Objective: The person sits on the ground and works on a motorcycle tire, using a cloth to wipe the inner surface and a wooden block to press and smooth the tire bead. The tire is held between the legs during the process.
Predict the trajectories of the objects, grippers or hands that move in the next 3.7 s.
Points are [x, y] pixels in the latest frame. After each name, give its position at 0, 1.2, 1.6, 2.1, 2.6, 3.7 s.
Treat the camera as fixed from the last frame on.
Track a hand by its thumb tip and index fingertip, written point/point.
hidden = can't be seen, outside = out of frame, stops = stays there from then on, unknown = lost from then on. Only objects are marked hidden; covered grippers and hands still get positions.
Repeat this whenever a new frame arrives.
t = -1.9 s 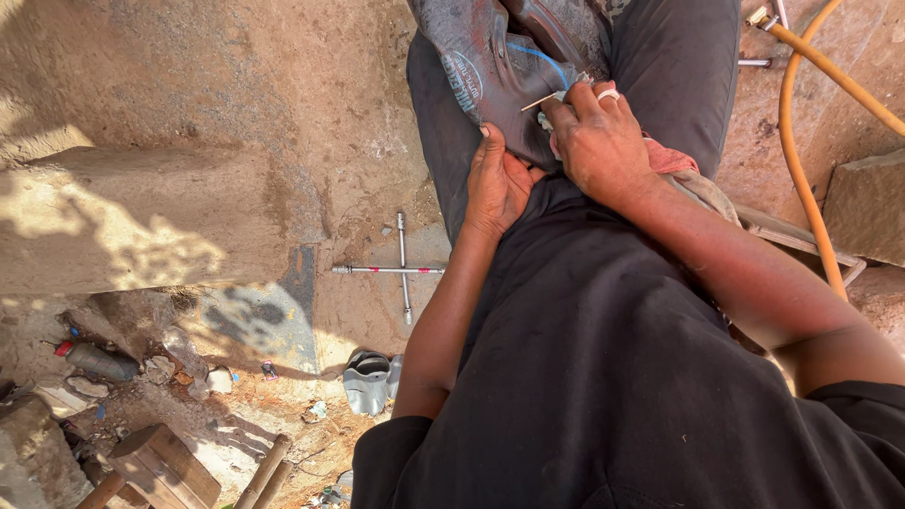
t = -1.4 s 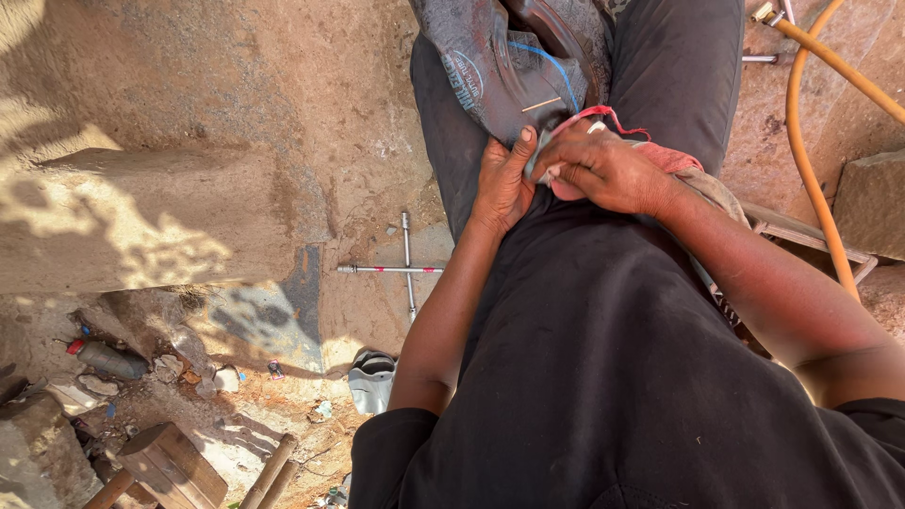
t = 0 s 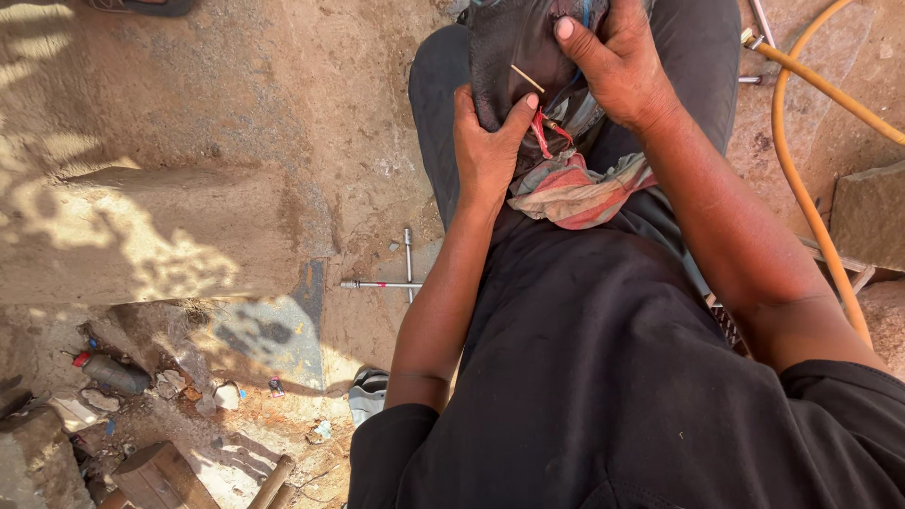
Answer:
black rubber inner tube: [530, 49] [530, 79] [528, 84] [529, 97] [507, 100] [522, 105]
thin wooden pick: [527, 78] [579, 103] [574, 113] [655, 120] [801, 276] hidden
left hand: [533, 98]/[502, 86] [551, 163]/[546, 144] [547, 167]/[541, 144] [540, 166]/[526, 135] [507, 170]/[498, 145] [527, 168]/[510, 149]
right hand: [563, 30]/outside [555, 136]/[565, 123] [554, 147]/[566, 140] [642, 164]/[655, 172] [779, 312]/[792, 310] [853, 292]/[851, 271]

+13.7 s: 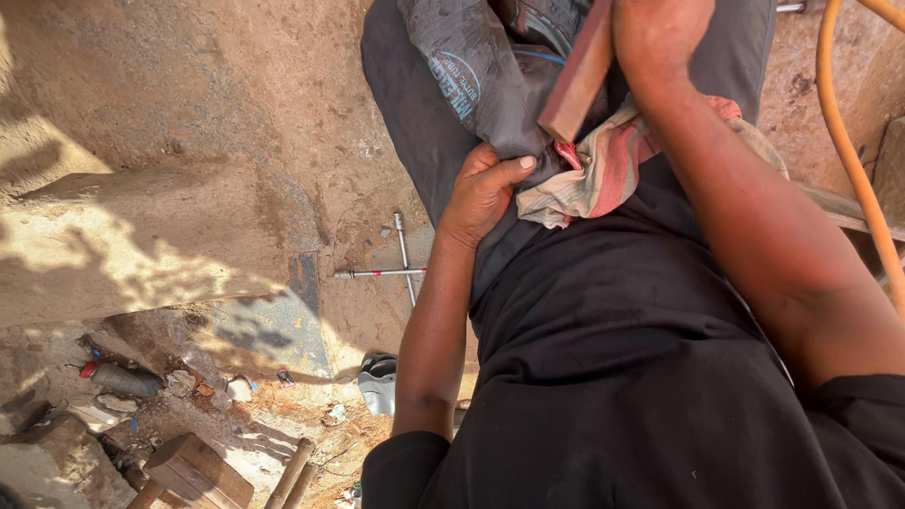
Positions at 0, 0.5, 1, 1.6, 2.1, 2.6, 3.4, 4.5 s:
black rubber inner tube: [492, 78] [495, 73] [503, 69] [579, 3] [606, 23] [598, 23] [501, 59] [478, 50]
long wooden block: hidden [591, 77] [640, 52] [631, 32] hidden hidden outside [553, 64]
left hand: [528, 163]/[540, 153] [523, 162]/[536, 154] [534, 158]/[544, 138] [630, 138]/[636, 118] [644, 155]/[655, 127] [635, 161]/[646, 134] [532, 160]/[532, 125] [520, 157]/[516, 151]

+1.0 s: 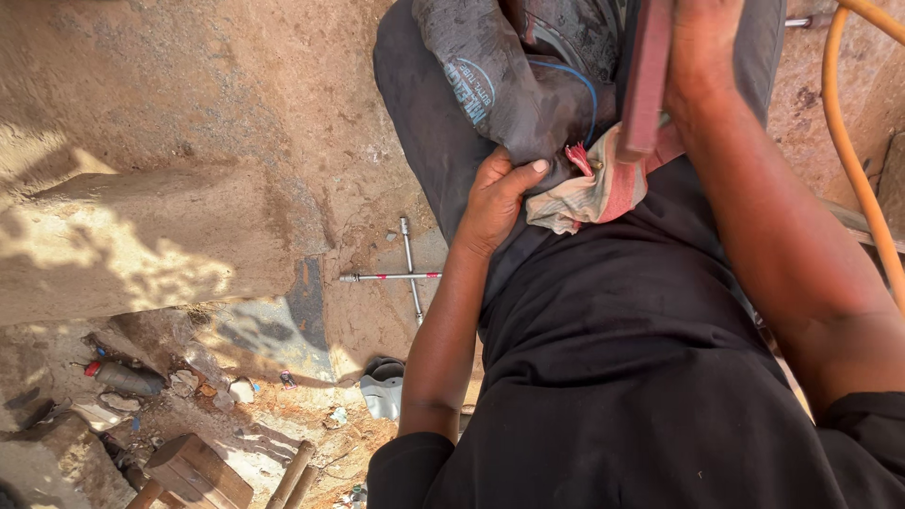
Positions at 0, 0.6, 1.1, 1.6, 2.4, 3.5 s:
black rubber inner tube: [512, 78] [589, 15] [615, 35] [607, 35] [511, 69] [488, 59]
long wooden block: [648, 64] [640, 44] hidden hidden [712, 2] [562, 74]
left hand: [541, 166]/[552, 147] [637, 148]/[643, 129] [651, 165]/[662, 138] [641, 171]/[653, 144] [540, 168]/[540, 133] [528, 164]/[523, 159]
right hand: outside [636, 12]/outside outside outside outside [559, 18]/outside

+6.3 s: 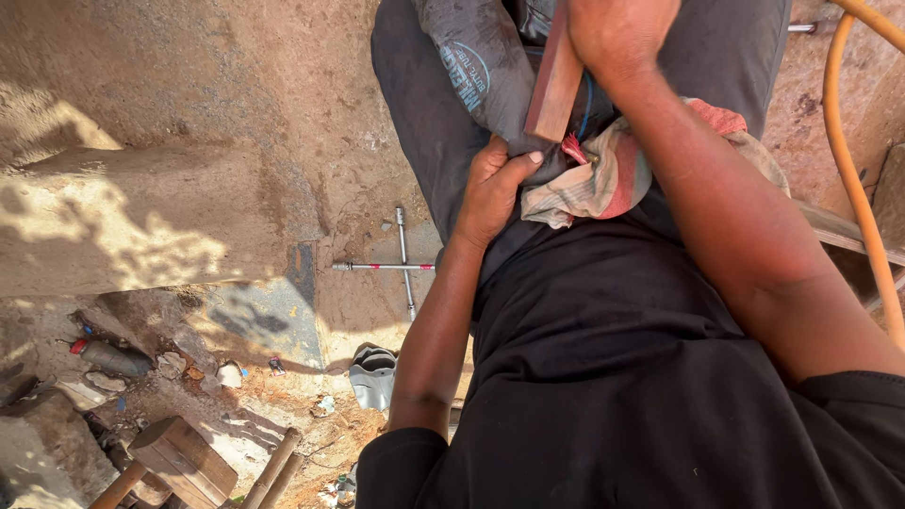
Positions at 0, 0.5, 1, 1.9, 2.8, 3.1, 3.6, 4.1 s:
black rubber inner tube: [489, 68] [494, 75] [501, 75] [504, 34] [506, 34] [497, 33] [500, 30] [507, 36]
long wooden block: hidden hidden [590, 68] [593, 10] [594, 12] [560, 92] [568, 66] [586, 30]
left hand: [529, 166]/[537, 147] [528, 168]/[533, 155] [524, 160]/[531, 154] [538, 148]/[544, 141] [541, 149]/[558, 136] [544, 138]/[555, 123] [545, 145]/[556, 131] [542, 152]/[543, 152]

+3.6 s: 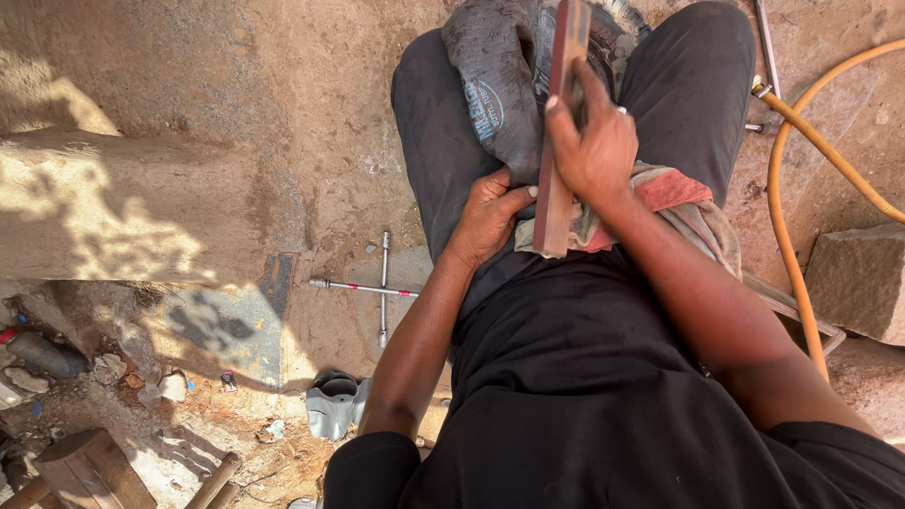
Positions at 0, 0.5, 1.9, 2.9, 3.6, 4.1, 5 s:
long wooden block: [563, 127] [580, 100] [589, 93] [604, 98] [554, 155] [562, 134] [554, 139]
left hand: [534, 193]/[545, 182] [529, 199]/[530, 199] [523, 197]/[532, 187] [532, 190]/[537, 175] [533, 192]/[534, 186] [532, 195]/[544, 175] [524, 191]/[530, 185]
right hand: [560, 108]/[589, 63] [586, 62]/[619, 23] [592, 55]/[626, 16] [623, 57]/[666, 10] [553, 146]/[581, 98] [567, 118]/[593, 78] [559, 128]/[584, 87]

